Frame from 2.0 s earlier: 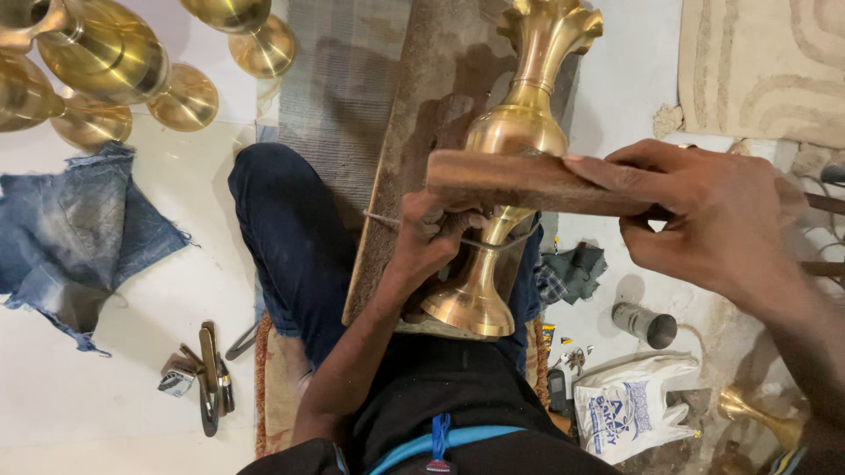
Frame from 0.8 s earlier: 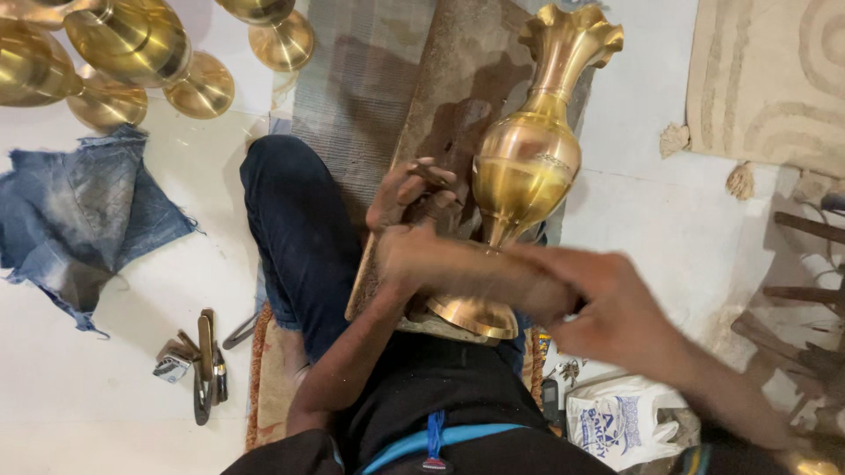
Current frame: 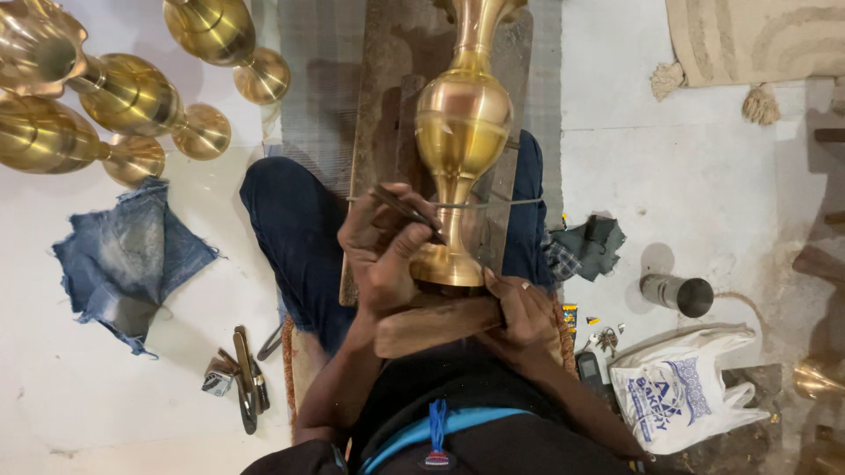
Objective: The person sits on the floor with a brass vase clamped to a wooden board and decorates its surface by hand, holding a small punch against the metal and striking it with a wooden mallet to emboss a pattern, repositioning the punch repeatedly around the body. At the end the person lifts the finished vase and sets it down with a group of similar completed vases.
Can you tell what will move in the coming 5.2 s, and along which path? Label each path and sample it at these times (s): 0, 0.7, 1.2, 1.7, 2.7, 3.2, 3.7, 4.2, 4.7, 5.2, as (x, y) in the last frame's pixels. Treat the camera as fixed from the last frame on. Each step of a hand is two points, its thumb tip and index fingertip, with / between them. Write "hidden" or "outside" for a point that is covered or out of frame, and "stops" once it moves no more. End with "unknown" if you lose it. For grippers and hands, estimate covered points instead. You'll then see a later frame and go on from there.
wooden mallet stick: (469, 319) (523, 272) (545, 252) (550, 223) (535, 220) (556, 193) (592, 140) (568, 178) (574, 121) (543, 138)
small metal punch: (407, 211) (492, 183) (497, 186) (494, 182) (470, 180) (464, 182) (475, 172) (462, 165) (470, 163) (407, 167)
left hand: (426, 229)/(408, 192) (446, 213)/(494, 166) (446, 206)/(497, 167) (446, 218)/(493, 164) (438, 215)/(471, 163) (449, 211)/(478, 156) (462, 213)/(472, 156) (448, 196)/(459, 147) (445, 210)/(459, 144) (455, 211)/(463, 157)
right hand: (468, 315)/(488, 273) (509, 287)/(522, 260) (536, 278)/(555, 229) (549, 264)/(564, 202) (540, 257)/(543, 196) (571, 225)/(559, 162) (566, 185)/(563, 113) (572, 210)/(563, 138) (584, 151)/(559, 63) (573, 167)/(504, 106)

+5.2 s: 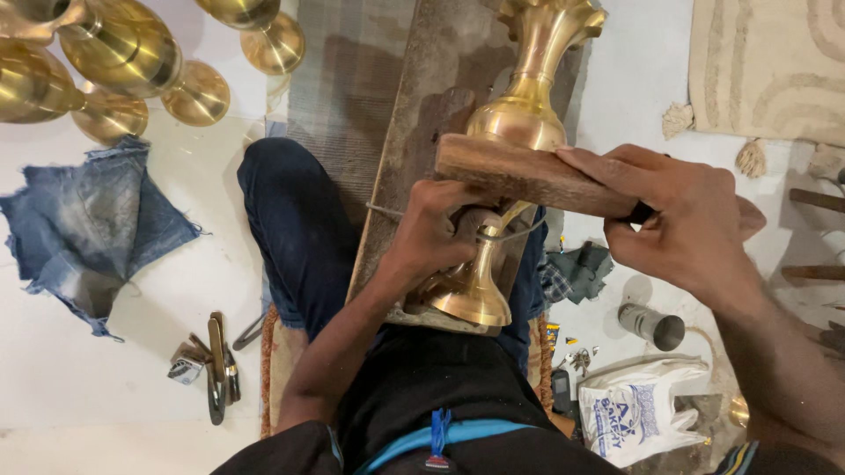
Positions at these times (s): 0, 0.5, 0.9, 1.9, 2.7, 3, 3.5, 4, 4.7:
wooden mallet stick: (594, 189) (569, 253) (555, 282) (603, 233) (605, 224) (613, 240) (617, 274) (559, 265) (609, 230)
small metal punch: (441, 188) (377, 181) (539, 171) hidden (519, 194) (525, 214) (536, 218) (521, 174) hidden
left hand: (482, 239)/(502, 187) (396, 195)/(374, 159) (512, 205)/(542, 150) (517, 214)/(552, 173) (498, 220)/(529, 183) (479, 225)/(519, 197) (504, 223)/(536, 208) (511, 187)/(530, 156) (482, 217)/(507, 181)
right hand: (616, 221)/(563, 150) (537, 257)/(554, 245) (506, 299)/(515, 298) (614, 273)/(629, 262) (612, 265)/(630, 249) (605, 266)/(627, 257) (586, 286)/(605, 279) (522, 289)/(534, 288) (627, 260)/(645, 246)

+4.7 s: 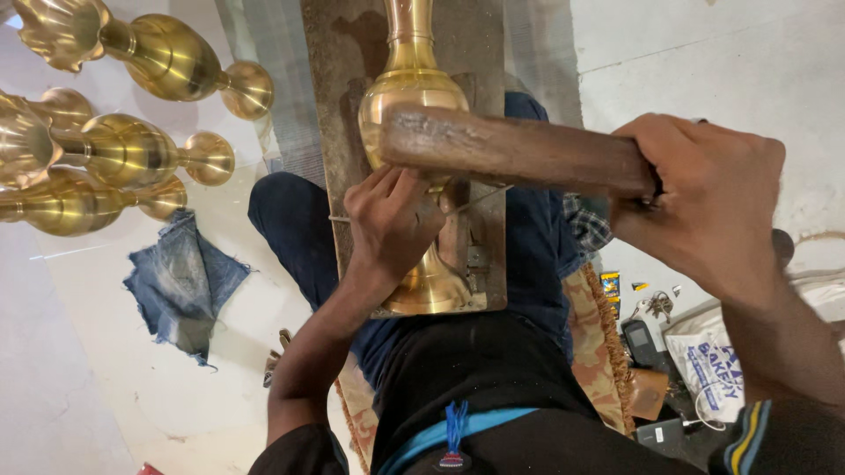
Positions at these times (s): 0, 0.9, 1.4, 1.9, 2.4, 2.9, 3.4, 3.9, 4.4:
wooden mallet stick: (574, 161) (540, 154) (545, 161) (525, 190) (532, 196) (532, 209) (624, 145) (557, 162) (537, 172)
small metal punch: hidden hidden hidden hidden hidden (459, 150) (464, 148) (433, 166) (413, 158)
left hand: (432, 191)/(431, 149) (428, 195)/(426, 176) (430, 196)/(436, 181) (433, 203)/(437, 190) (432, 202)/(438, 196) (435, 176)/(447, 129) (424, 174)/(459, 129) (417, 182)/(443, 145) (425, 190)/(445, 161)
right hand: (609, 189)/(623, 166) (575, 197)/(591, 164) (562, 209)/(573, 166) (556, 216)/(567, 177) (564, 227)/(575, 195) (487, 242)/(500, 236) (599, 183)/(613, 172) (582, 201)/(586, 169) (574, 205)/(582, 166)

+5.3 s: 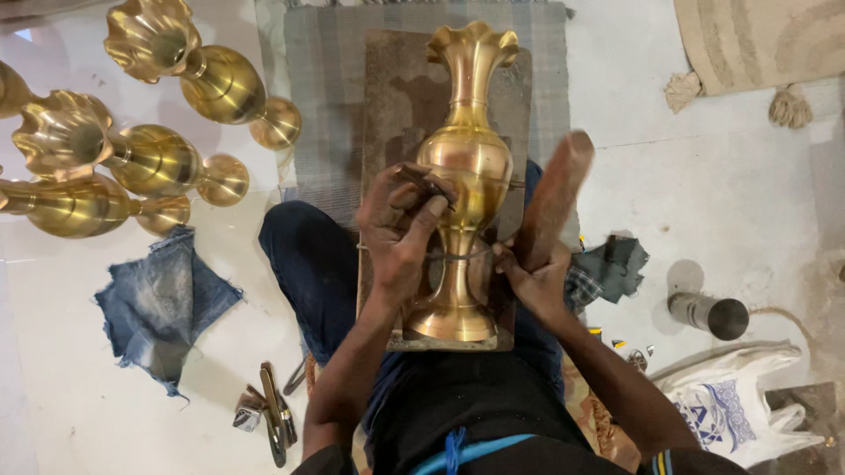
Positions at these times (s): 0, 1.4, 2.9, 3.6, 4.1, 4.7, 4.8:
wooden mallet stick: (544, 224) (544, 141) (458, 363) (528, 323) (578, 219) (575, 190) (583, 186)
small metal punch: (428, 185) (474, 170) (371, 191) (469, 177) (490, 186) stops
left hand: (438, 200)/(424, 172) (461, 194)/(468, 166) (388, 198)/(366, 179) (464, 193)/(470, 157) (460, 225)/(491, 170) (461, 229)/(480, 177) (470, 231)/(483, 177)
right hand: (500, 239)/(514, 249) (594, 202)/(595, 170) (485, 347)/(471, 318) (501, 332)/(510, 310) (559, 254)/(576, 242) (606, 231)/(614, 203) (593, 233)/(601, 208)

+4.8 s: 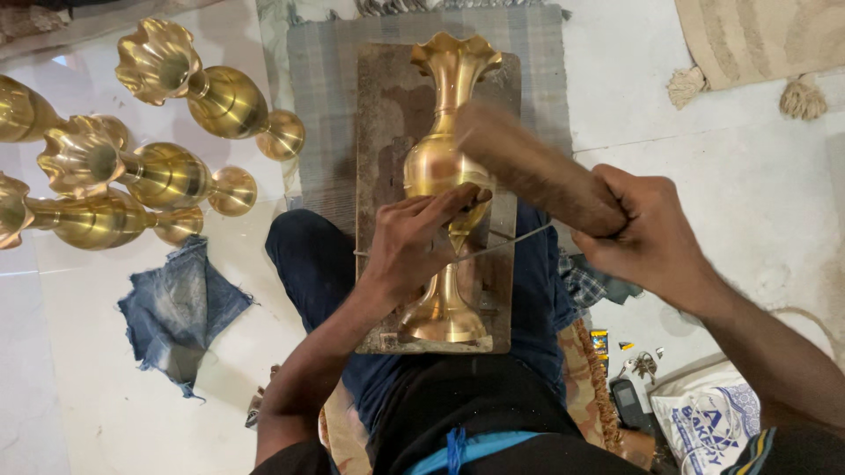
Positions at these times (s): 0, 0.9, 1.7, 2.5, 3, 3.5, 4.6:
wooden mallet stick: (568, 191) (550, 246) (583, 198) (551, 207) (536, 209) (538, 218) (547, 236)
left hand: (460, 237)/(470, 185) (449, 238)/(462, 212) (466, 232)/(466, 184) (452, 229)/(462, 193) (449, 224)/(465, 206) (453, 237)/(467, 220) (439, 227)/(463, 177)
right hand: (579, 238)/(586, 212) (582, 270)/(588, 237) (565, 232)/(579, 209) (585, 240)/(593, 207) (563, 239)/(572, 211) (575, 245)/(571, 210) (520, 268)/(534, 259)

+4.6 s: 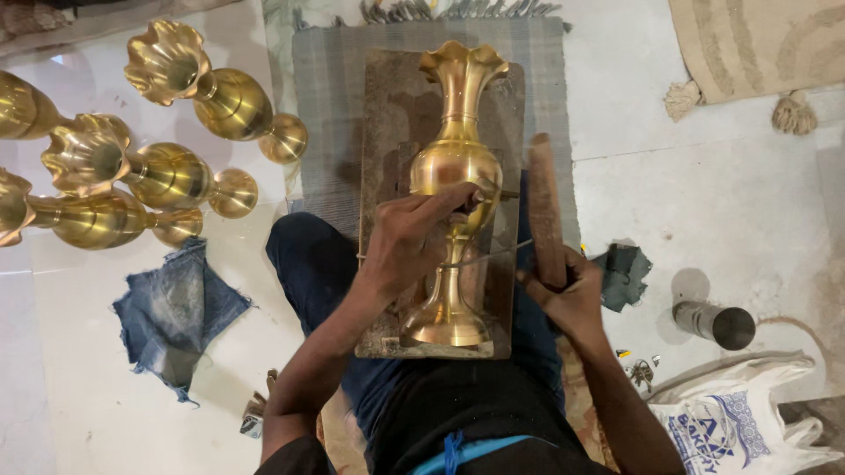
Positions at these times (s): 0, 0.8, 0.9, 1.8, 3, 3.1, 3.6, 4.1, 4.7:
wooden mallet stick: (548, 244) (549, 209) (564, 203) (542, 220) (483, 122) (495, 133) (432, 147) (470, 144) (492, 153)
small metal punch: (473, 199) (462, 210) (475, 210) hidden (426, 190) (427, 191) (433, 192) (446, 187) (452, 194)
left hand: (444, 233)/(470, 184) (443, 233)/(464, 202) (457, 237)/(460, 213) (440, 234)/(454, 218) (421, 201)/(421, 172) (423, 201)/(418, 170) (436, 199)/(427, 179) (446, 189)/(444, 173) (444, 193)/(448, 180)
right hand: (522, 275)/(535, 267) (576, 250)/(583, 223) (572, 246)/(581, 227) (570, 255)/(572, 222) (543, 171)/(535, 131) (545, 156)/(535, 118) (493, 167)/(479, 135) (538, 175)/(530, 140) (544, 179)/(539, 151)

